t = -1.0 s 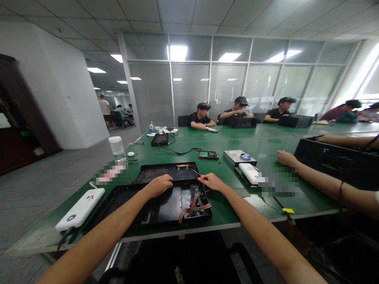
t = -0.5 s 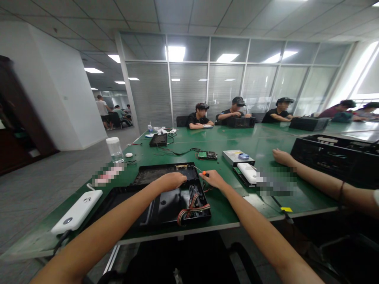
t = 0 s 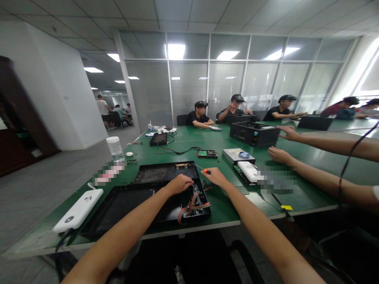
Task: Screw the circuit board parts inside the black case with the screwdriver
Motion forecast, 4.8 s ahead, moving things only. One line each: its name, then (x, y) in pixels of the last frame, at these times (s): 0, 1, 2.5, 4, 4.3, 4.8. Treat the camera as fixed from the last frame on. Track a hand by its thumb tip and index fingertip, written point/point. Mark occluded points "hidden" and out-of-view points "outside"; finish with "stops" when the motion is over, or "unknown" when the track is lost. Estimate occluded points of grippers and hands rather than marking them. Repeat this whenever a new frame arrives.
orange-handled screwdriver: (205, 170) (205, 174) (197, 172) hidden (219, 229) (207, 212)
black case panel with ribbon cables: (152, 206) (152, 206) (152, 206) hidden (162, 209) (157, 202)
black case panel with small circuit board: (166, 173) (166, 173) (166, 173) (166, 173) (167, 173) (164, 165)
left hand: (192, 185)/(194, 186) (191, 186)/(193, 186) (189, 186)/(191, 187) (175, 175)/(173, 174) (170, 184)/(169, 183) (169, 175)/(170, 173)
right hand: (202, 173)/(204, 176) (211, 164)/(212, 168) (197, 163)/(203, 165) unknown

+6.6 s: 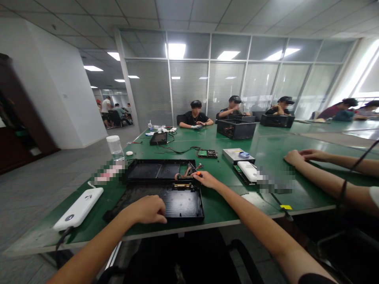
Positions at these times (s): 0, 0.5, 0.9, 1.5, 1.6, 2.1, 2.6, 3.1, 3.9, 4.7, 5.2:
orange-handled screwdriver: (197, 174) (206, 167) (206, 167) (208, 166) (207, 165) (210, 173) (210, 171) (206, 173) (205, 172) (198, 174) (199, 175)
left hand: (167, 219)/(164, 217) (194, 191)/(194, 192) (190, 190)/(193, 192) (198, 188)/(197, 189) (197, 188)/(197, 190) (196, 188)/(198, 186) (196, 187)/(199, 184) (195, 187)/(198, 184) stops
right hand: (195, 176)/(192, 176) (205, 168)/(205, 171) (205, 169)/(205, 171) (205, 168)/(205, 170) (207, 168)/(207, 168) (214, 161)/(215, 165) (214, 162)/(214, 165) (211, 163)/(211, 166) (209, 162)/(210, 167) (198, 167)/(200, 168) (199, 169)/(201, 169)

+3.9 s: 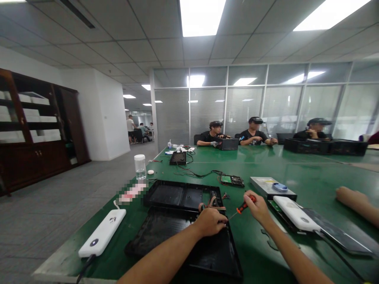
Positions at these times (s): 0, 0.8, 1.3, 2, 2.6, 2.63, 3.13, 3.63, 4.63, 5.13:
orange-handled screwdriver: (240, 209) (234, 212) (235, 214) (237, 215) (235, 217) (235, 217) (252, 210) (256, 191) (242, 281) (240, 233)
black case panel with ribbon cables: (184, 197) (184, 197) (184, 197) (184, 197) (184, 197) (184, 197) (184, 197) (184, 197) (184, 197) (185, 229)
black case panel with small circuit board: (182, 243) (182, 243) (182, 243) (182, 243) (182, 243) (182, 243) (182, 243) (182, 243) (185, 238) (192, 195)
left hand: (226, 227)/(228, 224) (227, 228)/(228, 228) (226, 228)/(229, 227) (226, 228)/(229, 228) (226, 230)/(228, 229) (226, 230)/(228, 229) (229, 229)/(233, 228) (231, 234)/(235, 232) (196, 208)/(196, 203) (197, 264)/(198, 255)
right hand: (245, 198)/(246, 203) (234, 203)/(236, 205) (235, 206)/(237, 206) (237, 205)/(239, 208) (232, 206)/(241, 206) (233, 207)/(239, 204) (260, 197)/(258, 203) (264, 196)/(260, 200) (251, 274)/(245, 271) (233, 214)/(230, 207)

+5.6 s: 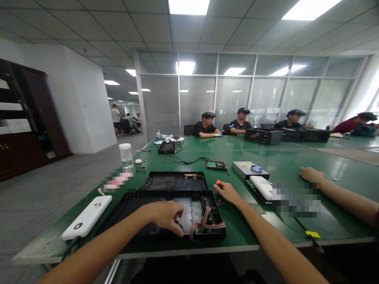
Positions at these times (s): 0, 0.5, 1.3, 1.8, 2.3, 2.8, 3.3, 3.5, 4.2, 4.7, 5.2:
orange-handled screwdriver: (219, 184) (218, 186) (210, 186) (217, 181) (216, 180) (223, 185) (219, 187) (219, 187) (212, 189) stops
left hand: (181, 231)/(180, 217) (180, 195)/(184, 187) (196, 189)/(195, 191) (204, 197)/(206, 196) (204, 199)/(206, 199) stops
right hand: (216, 186)/(217, 191) (220, 190)/(222, 190) (209, 189)/(211, 192) (214, 183)/(217, 188) (217, 184)/(217, 182) (229, 174)/(229, 178) (226, 177)/(226, 180) (225, 178)/(226, 181) (211, 179)/(218, 177) stops

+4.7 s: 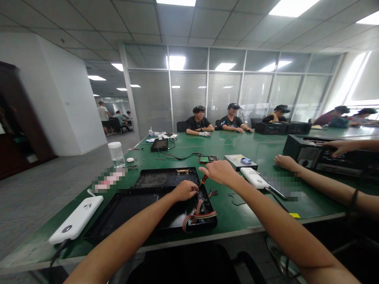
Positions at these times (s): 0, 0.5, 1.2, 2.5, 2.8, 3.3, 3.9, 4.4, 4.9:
orange-handled screwdriver: (203, 181) (203, 180) (218, 169) (223, 251) (223, 244) (215, 222) (213, 196) (212, 182) (206, 180)
black case panel with ribbon cables: (156, 211) (156, 211) (156, 211) (164, 214) (164, 221) (153, 226) (164, 173) (161, 181) (161, 181)
black case panel with small circuit board: (167, 178) (167, 178) (167, 178) (168, 179) (166, 180) (166, 169) (159, 194) (160, 218) (158, 215)
left hand: (196, 193)/(199, 193) (195, 193)/(198, 194) (196, 193)/(199, 192) (176, 188)/(175, 185) (176, 191)/(175, 189) (174, 178)/(172, 176) (175, 218)/(170, 216) (175, 250)/(173, 246) (187, 202)/(193, 200)
right hand: (203, 170)/(209, 171) (202, 171)/(209, 172) (224, 166)/(222, 172) (216, 240)/(222, 234) (219, 238)/(226, 232) (211, 222)/(217, 214) (205, 188)/(207, 188) (215, 183)/(212, 179) (203, 181)/(207, 189)

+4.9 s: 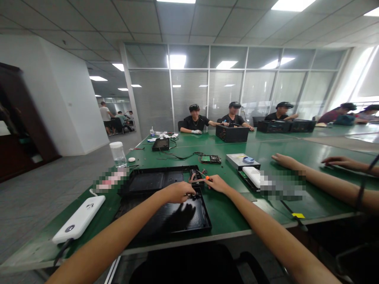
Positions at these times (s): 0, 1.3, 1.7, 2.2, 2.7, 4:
orange-handled screwdriver: (207, 179) (215, 162) (214, 178) (211, 181) (199, 184) (219, 168)
right hand: (204, 181)/(209, 188) (218, 170)/(218, 167) (220, 167)/(220, 172) (216, 171)/(216, 176) (196, 171)/(199, 170) (225, 166)/(225, 173)

